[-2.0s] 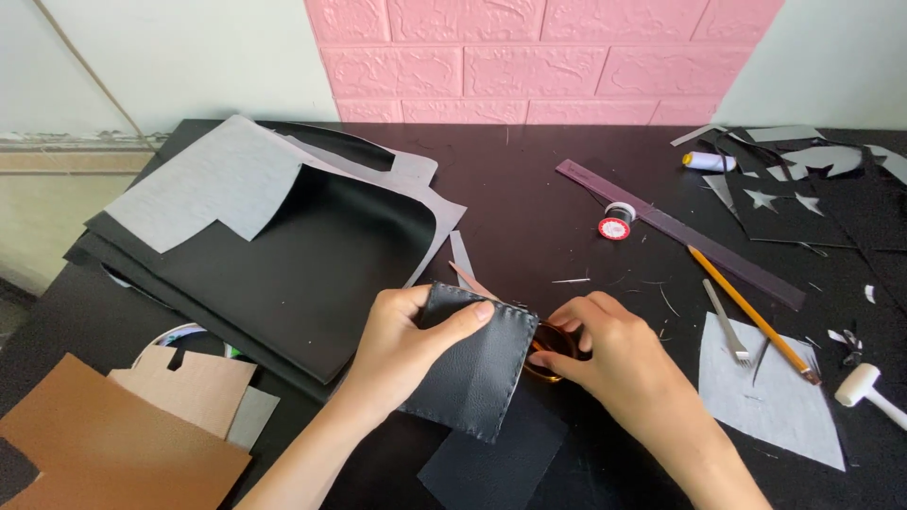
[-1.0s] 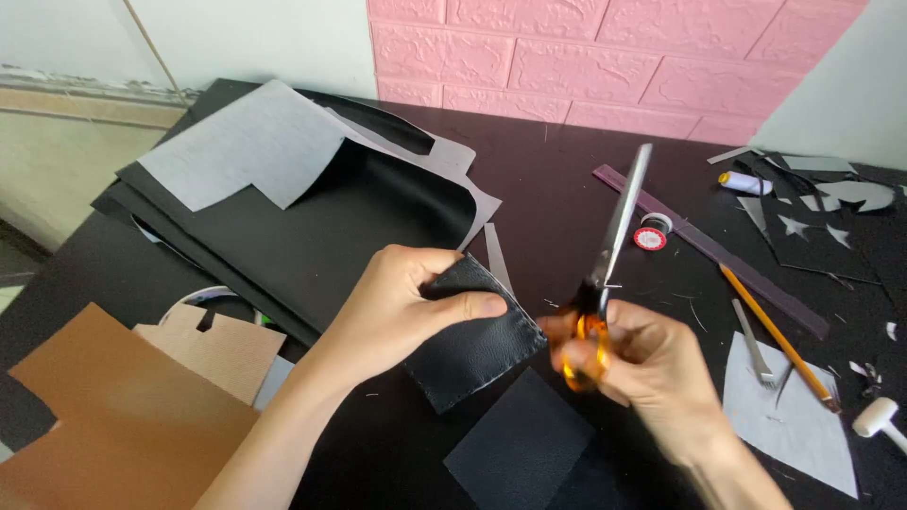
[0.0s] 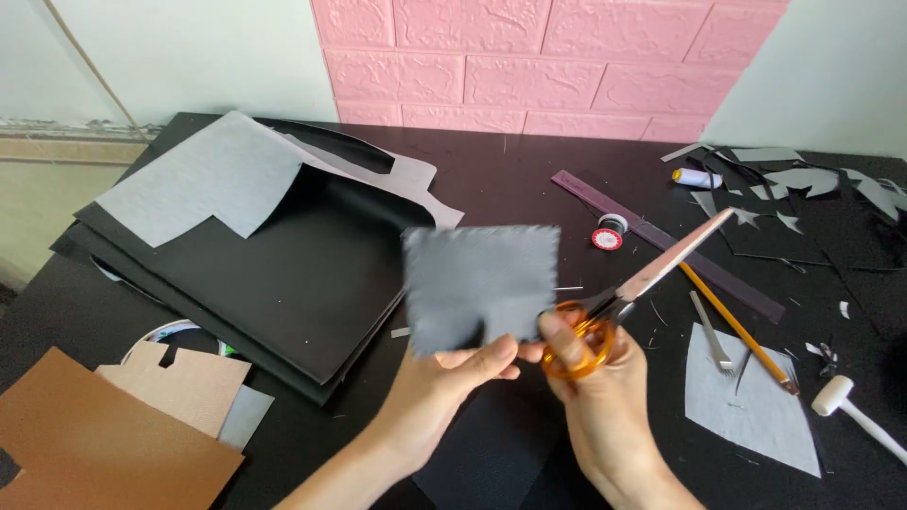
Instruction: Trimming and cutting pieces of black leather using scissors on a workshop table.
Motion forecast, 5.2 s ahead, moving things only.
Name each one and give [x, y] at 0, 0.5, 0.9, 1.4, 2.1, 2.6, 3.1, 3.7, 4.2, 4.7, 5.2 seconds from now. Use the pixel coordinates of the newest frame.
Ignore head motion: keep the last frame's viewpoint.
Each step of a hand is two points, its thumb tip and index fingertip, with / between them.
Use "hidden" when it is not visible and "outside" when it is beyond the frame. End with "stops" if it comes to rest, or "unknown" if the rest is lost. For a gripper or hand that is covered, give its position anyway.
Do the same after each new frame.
stitched black leather pouch: [482, 289] [357, 265] [351, 267] [359, 269] [356, 286] [352, 276] [358, 270] [373, 279] [370, 281] [393, 290] [388, 280]
orange-handled scissors: [621, 297] [516, 311] [501, 326] [476, 340] [477, 344] [475, 341] [474, 340] [482, 339] [479, 337] [489, 335] [544, 286]
left hand: [512, 344]/[521, 331] [425, 268]/[424, 274] [429, 270]/[430, 287] [440, 274]/[438, 292] [447, 302]/[450, 296] [437, 277]/[436, 286] [431, 273]/[424, 264] [449, 286]/[447, 285] [444, 280]/[441, 280] [465, 297]/[462, 300] [459, 293]/[454, 291]
right hand: [547, 322]/[561, 328] [480, 366]/[476, 345] [512, 376]/[488, 397] [488, 394]/[474, 408] [478, 389]/[478, 409] [476, 388]/[481, 410] [473, 391]/[487, 413] [483, 387]/[480, 412] [477, 387]/[487, 411] [485, 380]/[497, 410] [520, 335]/[506, 352]

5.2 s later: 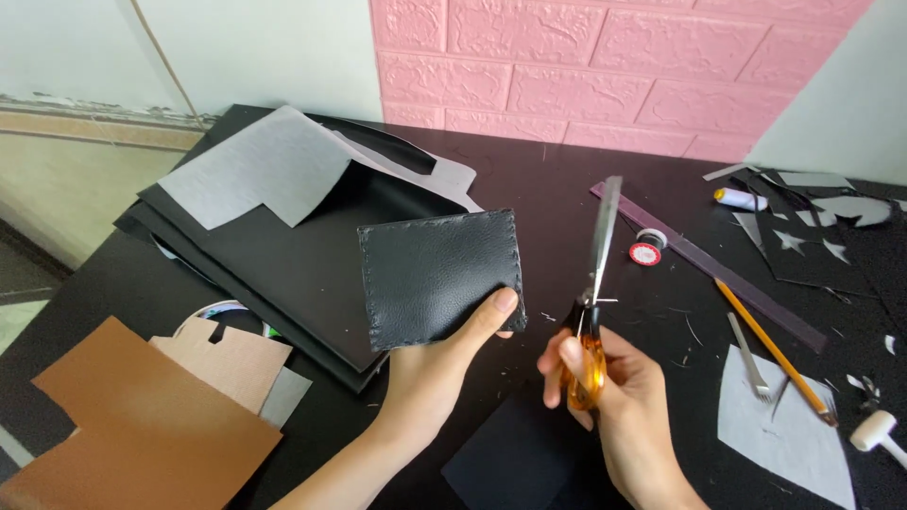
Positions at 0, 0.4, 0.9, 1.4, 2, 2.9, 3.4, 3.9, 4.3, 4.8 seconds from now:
stitched black leather pouch: [441, 279] [476, 302] [418, 265] [417, 277] [408, 279] [418, 283] [423, 281] [436, 289] stops
orange-handled scissors: [590, 297] [622, 304] [537, 344] [523, 349] stops
left hand: [510, 297]/[503, 295] [538, 327]/[534, 329] [491, 282]/[479, 275] [492, 283]/[491, 315] [491, 289]/[496, 292] [497, 291]/[500, 309] [493, 288]/[492, 305] [500, 296]/[488, 346] [498, 292]/[481, 356] [500, 292]/[483, 346]
right hand: [563, 343]/[546, 360] [560, 350]/[558, 349] [540, 386]/[528, 407] [535, 399]/[512, 408] [530, 396]/[519, 420] [527, 400]/[526, 426] [520, 397]/[517, 425] [532, 402]/[515, 423] [528, 399]/[512, 426] [527, 397]/[523, 426]

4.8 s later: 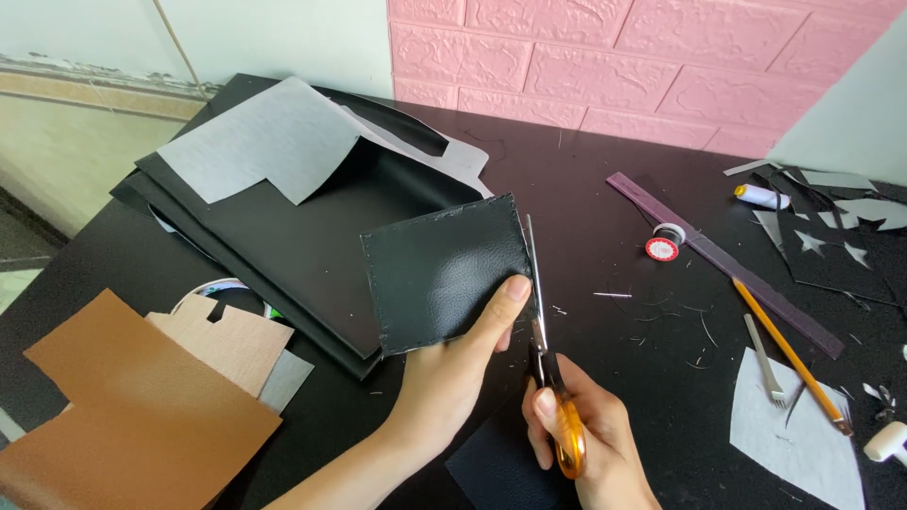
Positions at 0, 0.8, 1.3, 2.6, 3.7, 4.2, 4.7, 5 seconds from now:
stitched black leather pouch: [448, 273] [468, 282] [474, 288] [484, 300] [497, 307] [496, 295] [552, 367] [590, 396]
orange-handled scissors: [541, 340] [555, 339] [560, 339] [573, 333] [632, 295] [613, 301] [663, 298] [699, 276]
left hand: [519, 282]/[498, 339] [534, 297]/[531, 312] [541, 304]/[536, 308] [551, 316]/[545, 326] [558, 331]/[551, 321] [553, 324]/[515, 375] [559, 320]/[570, 261] [592, 366]/[574, 356]
right hand: [543, 395]/[535, 423] [554, 387]/[541, 426] [558, 388]/[534, 414] [572, 372]/[547, 406] [583, 346]/[575, 349] [570, 351]/[568, 352] [618, 365]/[624, 371] [642, 325]/[643, 365]

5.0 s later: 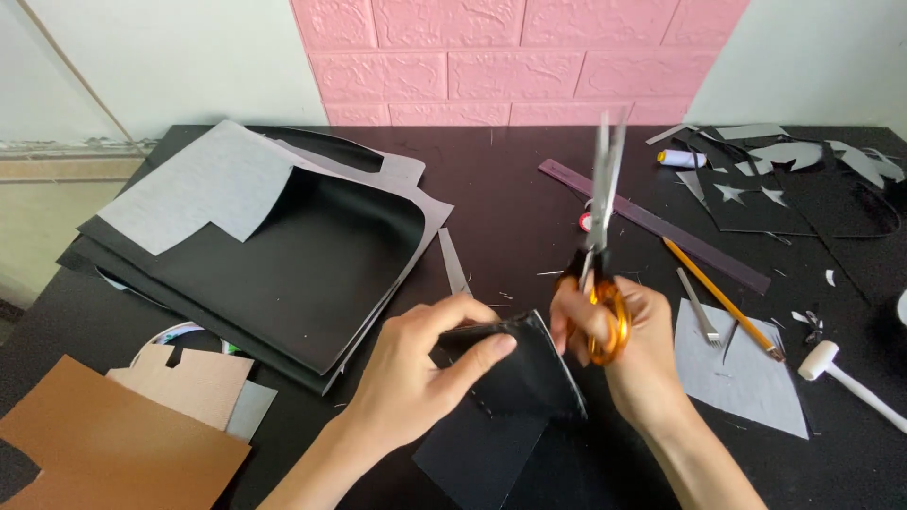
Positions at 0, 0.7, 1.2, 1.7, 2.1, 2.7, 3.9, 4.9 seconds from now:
stitched black leather pouch: [513, 368] [485, 297] [494, 307] [483, 326] [477, 324] [475, 342] [465, 306] [393, 285]
orange-handled scissors: [595, 244] [625, 259] [635, 249] [612, 255] [605, 254] [604, 257] [611, 271] [487, 323]
left hand: [508, 341]/[497, 336] [435, 276]/[441, 280] [432, 277]/[441, 298] [422, 279]/[407, 314] [418, 271]/[408, 318] [474, 304]/[475, 305] [492, 323]/[490, 293] [430, 271]/[424, 267]
right hand: [556, 297]/[563, 332] [541, 298]/[565, 288] [552, 297]/[577, 287] [537, 309]/[560, 298] [535, 310]/[557, 298] [532, 312]/[553, 302] [530, 309]/[542, 305] [479, 368]/[504, 393]

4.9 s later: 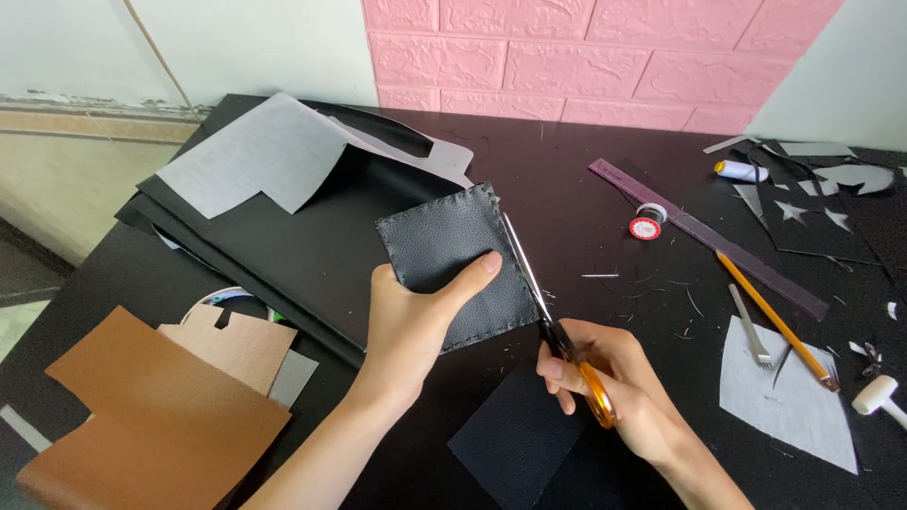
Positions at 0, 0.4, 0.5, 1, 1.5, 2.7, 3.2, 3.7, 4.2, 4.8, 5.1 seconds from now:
stitched black leather pouch: [456, 269] [456, 270] [456, 270] [455, 268] [454, 267] [458, 275] [470, 282] [449, 265] [437, 256] [447, 267] [449, 269]
left hand: [497, 258]/[488, 254] [498, 260]/[486, 265] [496, 259]/[486, 263] [493, 256]/[478, 249] [493, 255]/[475, 246] [495, 264]/[457, 257] [507, 274]/[491, 273] [490, 256]/[481, 250] [475, 248]/[467, 244] [495, 264]/[478, 257] [496, 265]/[481, 253]
right hand: [536, 362]/[556, 390] [533, 358]/[556, 388] [533, 358]/[555, 389] [535, 354]/[556, 389] stops

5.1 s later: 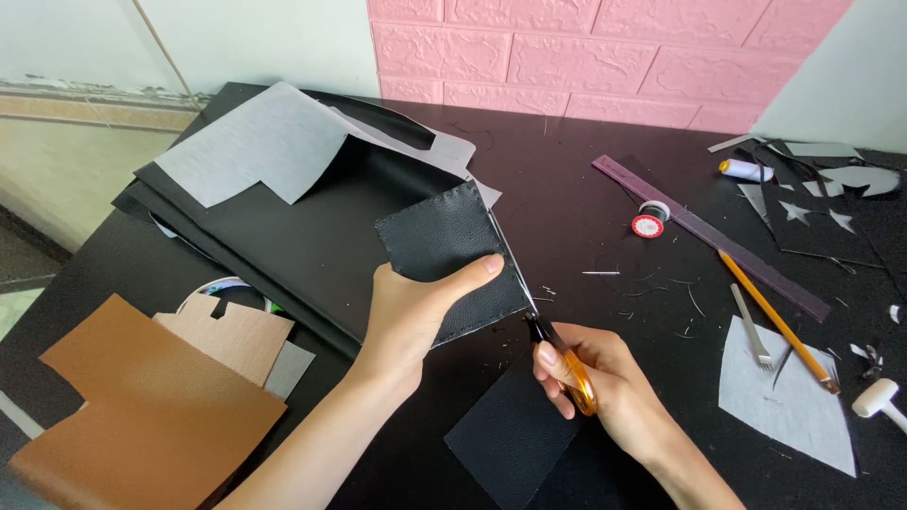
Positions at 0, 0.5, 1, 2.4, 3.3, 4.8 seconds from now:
stitched black leather pouch: [451, 264] [448, 262] [452, 265] [469, 279] [471, 275] [481, 266]
orange-handled scissors: [533, 309] [534, 310] [531, 311] [540, 314] [602, 267] [590, 295]
left hand: [499, 261]/[484, 248] [496, 260]/[482, 245] [498, 263]/[484, 247] [512, 279]/[501, 269] [517, 278]/[504, 269] [457, 235]/[466, 256]
right hand: [537, 346]/[546, 383] [538, 347]/[547, 383] [535, 348]/[548, 387] [540, 345]/[542, 385] [562, 311]/[549, 318] [631, 322]/[639, 313]

